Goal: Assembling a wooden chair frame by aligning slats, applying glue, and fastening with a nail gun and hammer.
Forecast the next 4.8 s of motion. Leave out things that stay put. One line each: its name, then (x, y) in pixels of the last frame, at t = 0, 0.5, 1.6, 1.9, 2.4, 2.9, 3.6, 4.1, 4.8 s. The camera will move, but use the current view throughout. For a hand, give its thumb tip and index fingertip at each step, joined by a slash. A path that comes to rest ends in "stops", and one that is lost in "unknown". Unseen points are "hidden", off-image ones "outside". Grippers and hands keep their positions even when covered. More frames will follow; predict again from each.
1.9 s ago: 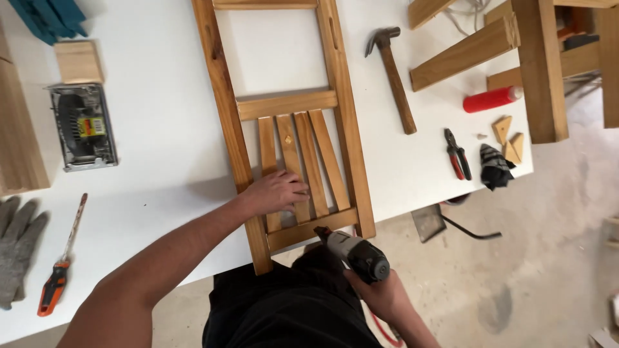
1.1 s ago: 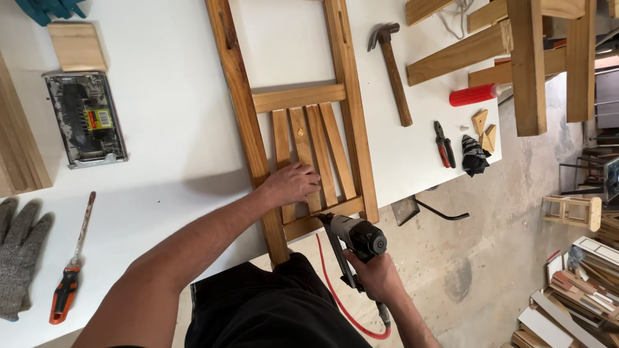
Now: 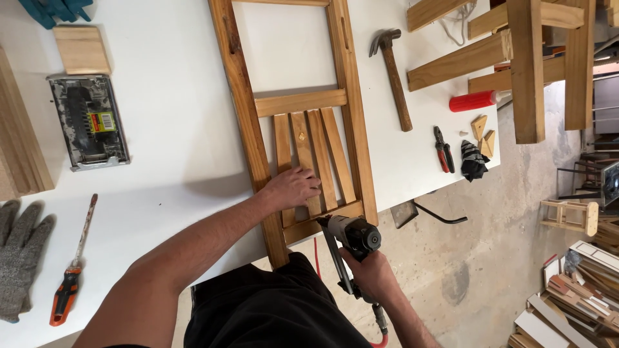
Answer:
pneumatic nail gun: (350, 242) (374, 250) (375, 234) (373, 233) (372, 231) (405, 254) (425, 176) (413, 163) (417, 173)
slatted wooden chair back frame: (301, 102) (300, 102) (298, 103) (298, 104) (298, 103) (297, 101) (322, 112) (320, 112) (299, 104)
left hand: (304, 205)/(312, 193) (307, 205)/(314, 193) (321, 196)/(332, 198) (321, 196)/(334, 199) (324, 194)/(332, 199) (318, 199)/(333, 197) (286, 244)/(280, 234) (288, 247)/(282, 241) (280, 220)/(279, 215)
right hand: (343, 251)/(352, 255) (365, 260)/(373, 278) (366, 246)/(375, 262) (365, 244)/(374, 258) (364, 242)/(372, 253) (395, 263)/(401, 288) (412, 198)/(419, 181) (398, 184)/(407, 169) (360, 187)/(368, 172)

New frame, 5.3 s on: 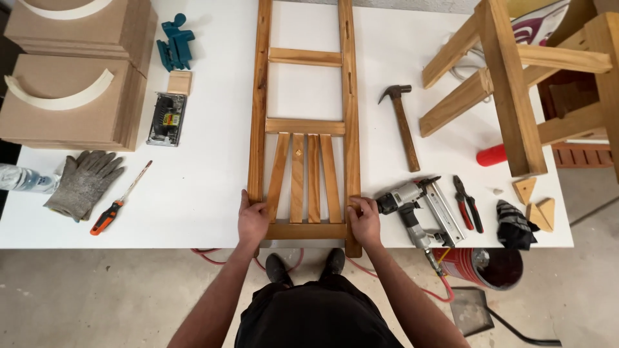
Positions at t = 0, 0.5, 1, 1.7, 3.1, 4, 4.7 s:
left hand: (263, 208)/(266, 204) (267, 232)/(252, 202) (273, 244)/(257, 207) (274, 244)/(255, 204) (244, 245)/(244, 244) (304, 312)/(298, 320) outside/(312, 342)
right hand: (351, 207)/(352, 198) (283, 248)/(266, 213) (277, 244)/(263, 219) (278, 247)/(270, 208) (357, 244)/(355, 248) (353, 297)/(351, 310) outside

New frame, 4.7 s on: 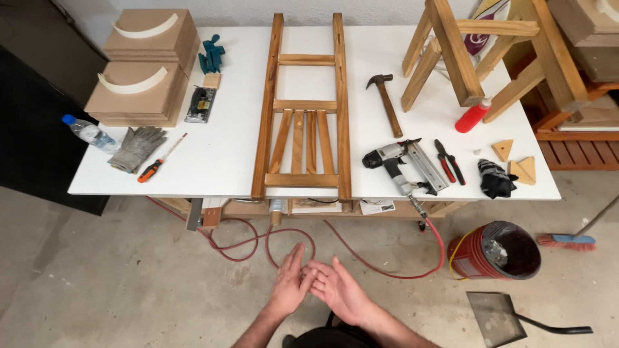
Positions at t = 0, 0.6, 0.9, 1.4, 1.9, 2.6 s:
left hand: (313, 272)/(303, 248) (290, 340)/outside outside/(256, 309) (271, 335)/(281, 328) (265, 254)/(262, 265) (241, 199)/(248, 201)
right hand: (335, 260)/(306, 264) (298, 328)/(263, 328) (274, 328)/(244, 322) (312, 308)/(312, 305) (353, 244)/(363, 255) (346, 190)/(348, 191)

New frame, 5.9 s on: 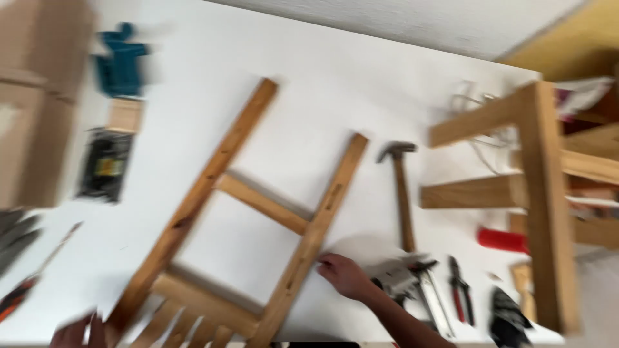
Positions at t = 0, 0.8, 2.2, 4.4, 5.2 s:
orange-handled screwdriver: (32, 278) (129, 295) (387, 214) outside outside
short wooden rail with tenon: (472, 192) (472, 192) (477, 190) (445, 183) (352, 199)
left hand: (86, 309)/(79, 300) (155, 296)/(146, 291) (414, 220)/(404, 209) outside/(259, 334) outside/(254, 336)
right hand: (320, 268)/(319, 263) outside/(300, 336) (413, 178)/(413, 183) (412, 192)/(416, 190) (320, 215)/(348, 177)

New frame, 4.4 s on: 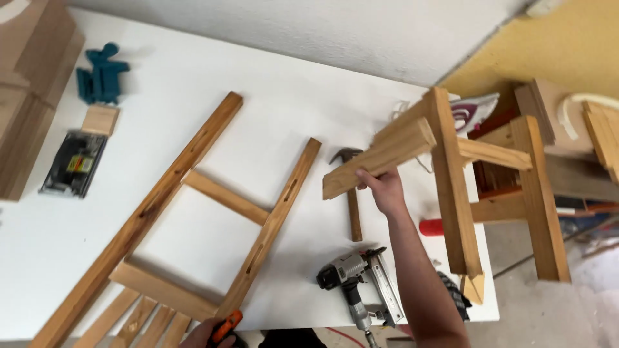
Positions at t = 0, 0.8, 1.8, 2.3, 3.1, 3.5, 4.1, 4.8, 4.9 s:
orange-handled screwdriver: (225, 328) (220, 325) (229, 321) (272, 280) (57, 247) (61, 242) (49, 238) stops
short wooden rail with tenon: (379, 159) (304, 169) (341, 188) (313, 236) (382, 320) outside (310, 329) (315, 279) (319, 282)
left hand: (234, 335)/(225, 318) (229, 335)/(219, 315) (241, 326)/(232, 313) (288, 274)/(281, 270) (82, 247)/(77, 228) (85, 245)/(76, 223) (296, 346)/(294, 288) (316, 317)/(299, 282) (320, 319)/(303, 282)
right hand: (357, 170)/(361, 170) (279, 189)/(304, 160) (343, 163)/(333, 176) (331, 208)/(302, 237) (368, 314)/(378, 300) outside outside/(295, 303) (347, 344)/outside unknown

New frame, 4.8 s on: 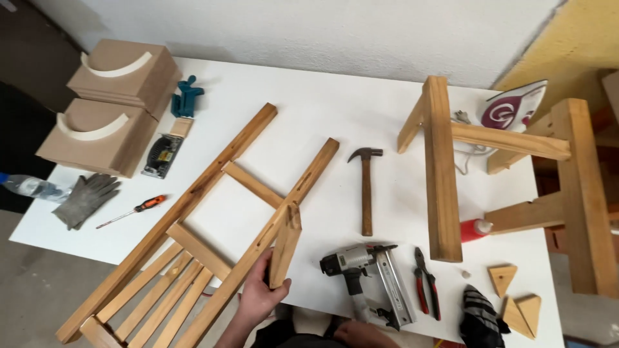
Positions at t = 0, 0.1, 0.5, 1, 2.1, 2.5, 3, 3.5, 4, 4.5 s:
short wooden rail with tenon: (285, 244) (284, 244) (262, 234) (284, 224) (273, 258) (254, 268) (263, 259) (276, 249) (292, 257) (293, 255)
red glue bottle: (473, 230) (473, 230) (473, 230) (473, 230) (473, 230) (466, 230) (399, 246) (388, 258) (408, 241) (458, 259)
left hand: (288, 281)/(279, 250) (287, 281)/(279, 248) (243, 246)/(280, 240) (270, 253)/(269, 216) (278, 286)/(268, 244) (263, 296)/(253, 254) (267, 285)/(256, 245) (275, 272)/(270, 235) (288, 279)/(284, 240) (288, 277)/(287, 238)

